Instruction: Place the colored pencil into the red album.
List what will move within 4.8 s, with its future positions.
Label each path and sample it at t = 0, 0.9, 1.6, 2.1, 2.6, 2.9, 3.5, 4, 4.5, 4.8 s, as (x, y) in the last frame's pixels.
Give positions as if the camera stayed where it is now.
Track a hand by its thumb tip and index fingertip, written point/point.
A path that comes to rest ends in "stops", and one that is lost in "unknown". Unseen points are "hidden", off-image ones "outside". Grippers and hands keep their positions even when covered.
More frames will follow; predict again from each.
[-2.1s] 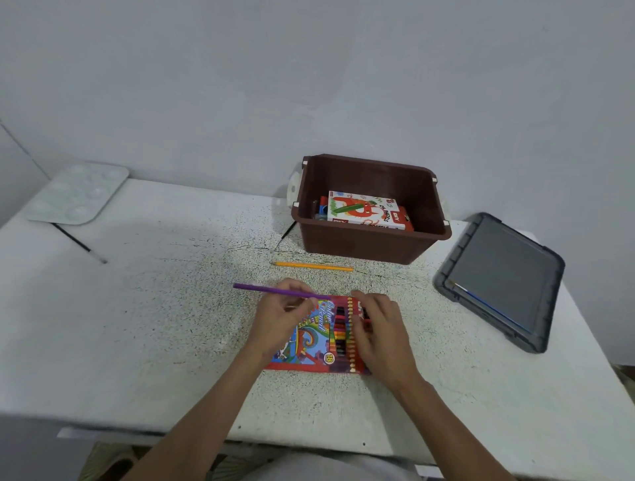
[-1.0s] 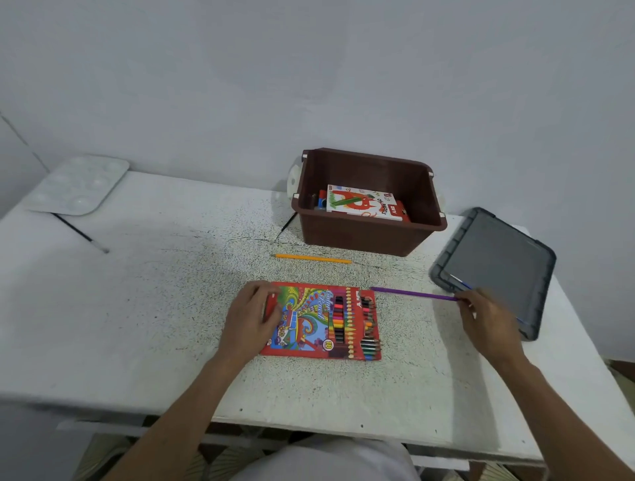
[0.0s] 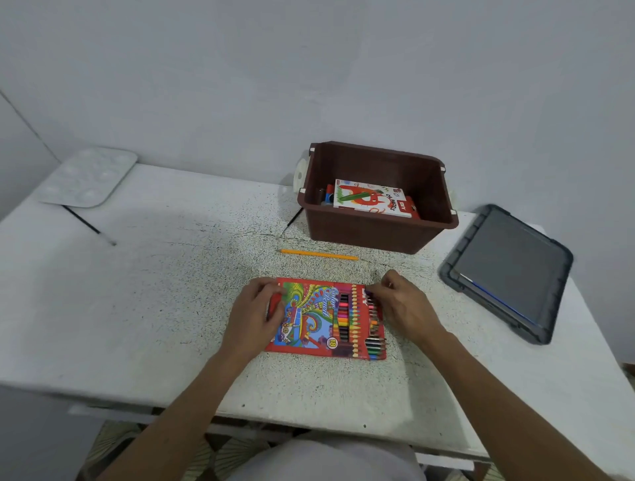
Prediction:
orange colored pencil: (319, 254) (319, 254) (300, 252) (320, 282) (404, 295) (405, 296) hidden hidden hidden hidden
left hand: (281, 303)/(280, 292) (280, 257)/(285, 245) (313, 259)/(312, 255) (340, 292)/(336, 285) (297, 308)/(288, 283) (299, 309)/(289, 285) (298, 309)/(289, 285) (307, 324)/(297, 282) (309, 325)/(298, 282) (313, 340)/(302, 284)
right hand: (369, 307)/(369, 292) (382, 298)/(376, 282) (378, 288)/(376, 269) (365, 299)/(359, 288) (453, 307)/(447, 299) (453, 310)/(448, 302) (371, 315)/(368, 289) (367, 317)/(381, 289) (354, 320)/(375, 286) (352, 321)/(374, 286)

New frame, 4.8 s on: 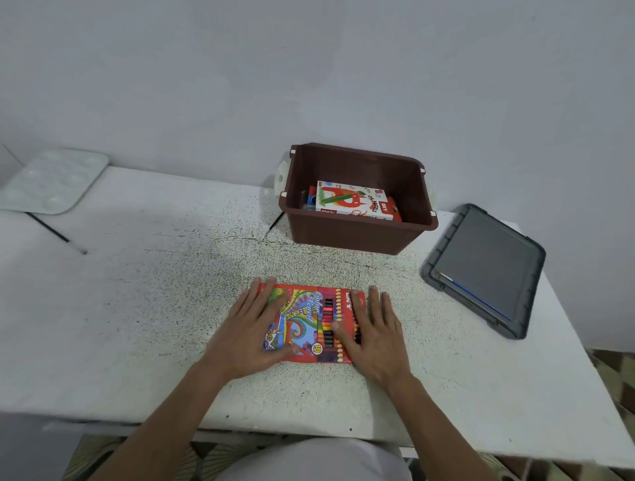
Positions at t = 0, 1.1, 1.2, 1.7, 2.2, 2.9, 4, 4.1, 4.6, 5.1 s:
left hand: (298, 345)/(285, 289) (300, 345)/(287, 288) (301, 345)/(287, 288) (306, 327)/(294, 273) stops
right hand: (336, 325)/(358, 288) (336, 328)/(368, 289) (335, 329)/(366, 289) (336, 316)/(369, 280) (334, 316)/(369, 278) (333, 308)/(368, 270) (334, 319)/(368, 277) (335, 326)/(372, 285) (337, 331)/(372, 290) (338, 337)/(372, 299)

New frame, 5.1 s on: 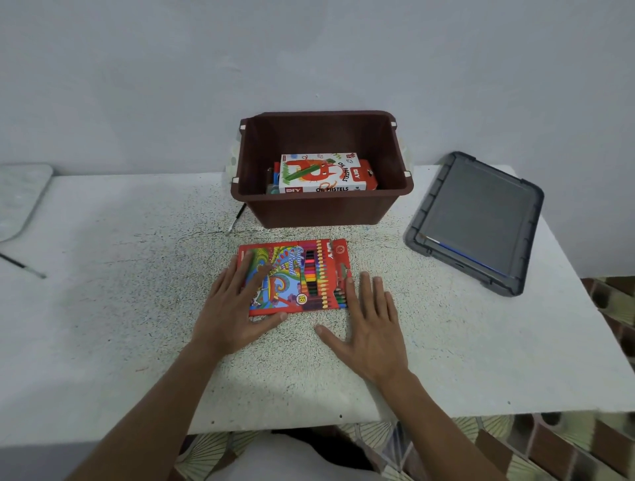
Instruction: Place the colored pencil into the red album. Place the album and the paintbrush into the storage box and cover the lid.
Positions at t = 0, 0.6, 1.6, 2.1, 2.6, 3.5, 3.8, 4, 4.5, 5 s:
red colored pencil box (album): (294, 277) (294, 277) (294, 277) (289, 276) (286, 277) (287, 277) (286, 277) (290, 281) (311, 234) (310, 120)
left hand: (284, 315)/(266, 264) (285, 315)/(266, 264) (284, 315)/(266, 264) (284, 313)/(267, 263) (283, 315)/(264, 263) (277, 303)/(257, 259) (258, 281)/(237, 256) (267, 272)/(252, 252) (286, 207)/(278, 200) (309, 111)/(296, 99)
right hand: (319, 325)/(352, 278) (315, 326)/(348, 279) (318, 292)/(349, 254) (310, 273)/(331, 243) (296, 273)/(324, 239) (291, 280)/(312, 246) (291, 279)/(311, 245) (310, 273)/(323, 244) (345, 216)/(338, 196) (342, 98)/(346, 72)

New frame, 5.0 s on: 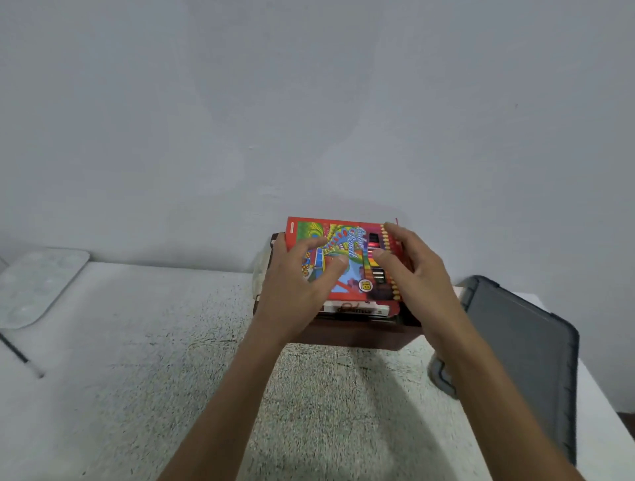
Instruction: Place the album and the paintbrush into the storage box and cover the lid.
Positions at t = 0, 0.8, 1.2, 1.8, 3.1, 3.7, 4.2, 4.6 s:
red colored pencil box (album): (342, 260) (337, 284) (345, 288) stops
blue paintbrush: hidden hidden hidden hidden (368, 377) (349, 427) (337, 428) (327, 441)
black paintbrush: (253, 331) (253, 331) (253, 331) (253, 331) (253, 331) (251, 327) (222, 373) (291, 477)
left hand: (344, 256)/(331, 241) (342, 291)/(323, 272) (346, 284)/(343, 284) (362, 403)/(360, 366) (262, 347)/(256, 337) (235, 342)/(235, 342) (193, 364)/(190, 358) (261, 408)/(267, 408)
right hand: (376, 248)/(380, 224) (348, 286)/(353, 273) (366, 270)/(361, 258) (470, 381)/(465, 374) (373, 383)/(361, 376) (347, 411)/(343, 418) (335, 438)/(332, 451) (316, 449)/(310, 468)

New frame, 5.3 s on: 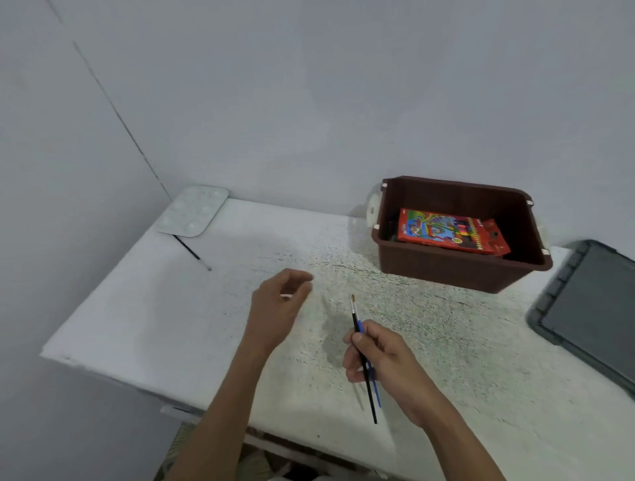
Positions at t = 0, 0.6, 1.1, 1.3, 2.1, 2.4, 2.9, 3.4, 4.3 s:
blue paintbrush: (366, 351) (295, 310) (290, 304) (294, 302) (391, 331) (479, 300) (498, 251) (503, 271) (498, 316)
black paintbrush: (365, 367) (280, 309) (273, 299) (275, 297) (385, 327) (484, 305) (507, 250) (515, 271) (514, 315)
black paintbrush: (192, 252) (181, 244) (201, 255) (251, 250) (383, 328) (474, 306) (493, 251) (500, 272) (495, 316)
brown plastic storage box: (458, 234) (458, 234) (458, 234) (458, 234) (458, 234) (458, 234) (451, 230) (456, 260) (464, 308)
left hand: (310, 282)/(312, 278) (188, 263)/(201, 254) (226, 258)/(225, 254) (259, 249)/(261, 243) (387, 283)/(389, 277) (429, 263)/(432, 252) (434, 258)/(430, 240) (438, 292)/(432, 289) (423, 294)/(418, 283)
right hand: (356, 334)/(343, 345) (288, 298)/(276, 305) (285, 292)/(273, 297) (290, 289)/(277, 294) (387, 311)/(370, 314) (471, 291)/(461, 301) (500, 260)/(503, 267) (509, 282)/(513, 285) (506, 328)/(510, 330)

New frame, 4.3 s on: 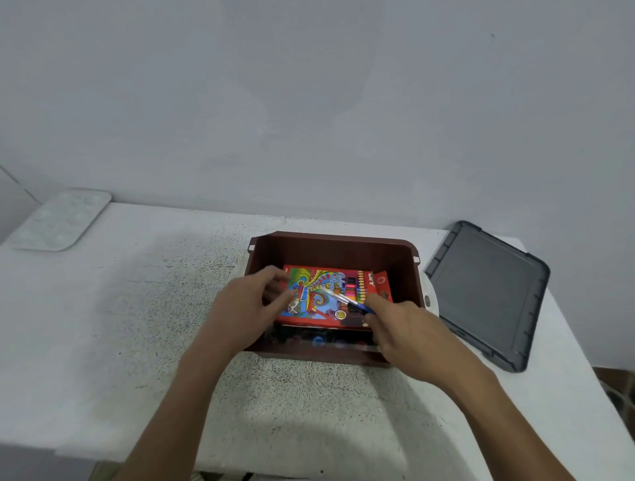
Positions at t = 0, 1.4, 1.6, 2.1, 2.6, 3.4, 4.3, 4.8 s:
blue paintbrush: (357, 304) (326, 274) (315, 269) (313, 266) hidden hidden hidden hidden
black paintbrush: (354, 304) (325, 276) (315, 271) (313, 268) hidden hidden hidden hidden
black paintbrush: (353, 305) (323, 279) (314, 273) (312, 269) hidden hidden hidden hidden
white paint palette: (60, 220) (60, 220) (60, 220) (60, 220) (60, 220) (60, 220) (87, 224) (184, 220)
left hand: (292, 291)/(290, 280) (274, 254)/(278, 243) (274, 253)/(277, 243) (271, 250)/(277, 240) (137, 230)/(147, 225) (30, 234)/(21, 228) (26, 243)/(17, 229) (88, 211)/(104, 205)
right hand: (363, 316)/(367, 317) (320, 294)/(322, 268) (315, 292)/(320, 269) (316, 290)/(317, 264) (250, 221)/(245, 214) (93, 219)/(89, 208) (119, 196)/(124, 201) (220, 188)/(215, 188)

